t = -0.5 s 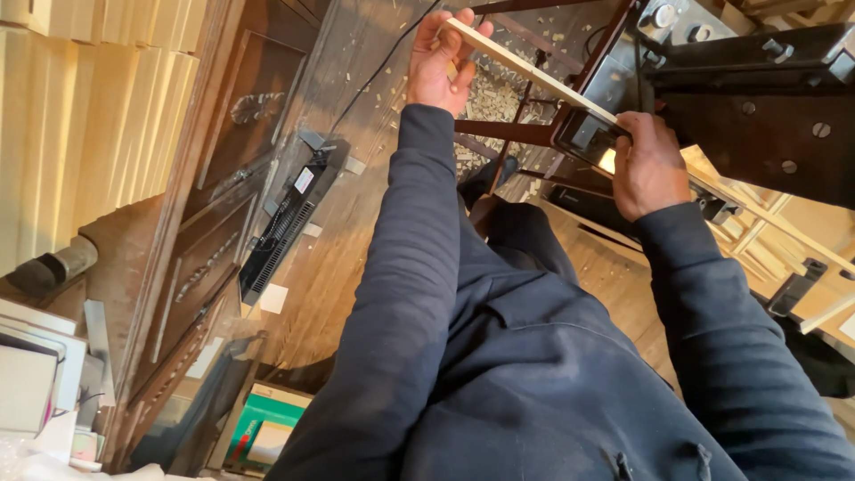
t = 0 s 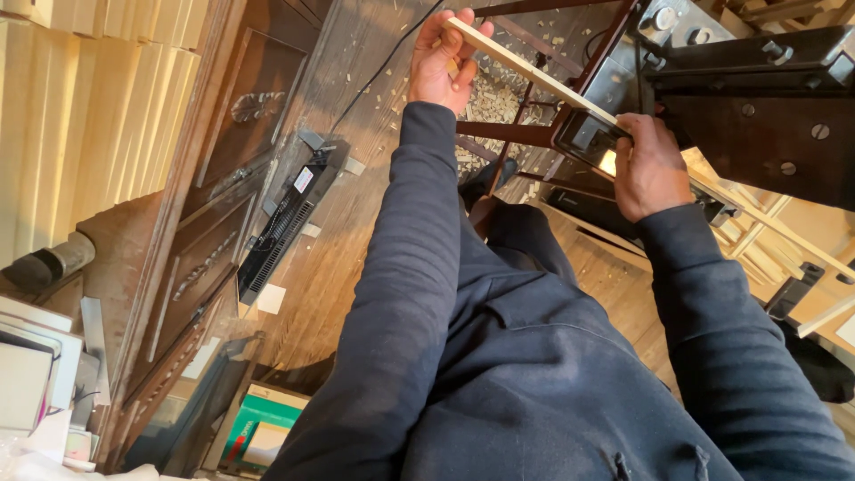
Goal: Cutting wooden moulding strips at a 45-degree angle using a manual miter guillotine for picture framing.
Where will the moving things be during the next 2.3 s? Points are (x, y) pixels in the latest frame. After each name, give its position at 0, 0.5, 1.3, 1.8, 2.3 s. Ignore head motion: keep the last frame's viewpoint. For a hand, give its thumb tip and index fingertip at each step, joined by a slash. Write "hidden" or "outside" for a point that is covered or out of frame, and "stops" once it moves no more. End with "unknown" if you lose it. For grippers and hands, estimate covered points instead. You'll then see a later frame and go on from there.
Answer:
small wooden piece: (453, 68) (452, 64) (455, 65) (435, 86) (459, 202)
left hand: (450, 35)/(446, 18) (444, 32)/(443, 14) (446, 28)/(444, 15) (431, 41)/(432, 19) (467, 207)/(474, 196)
right hand: (622, 142)/(623, 120) (625, 142)/(622, 116) (631, 140)/(632, 105) (640, 146)/(636, 113) (639, 152)/(648, 120)

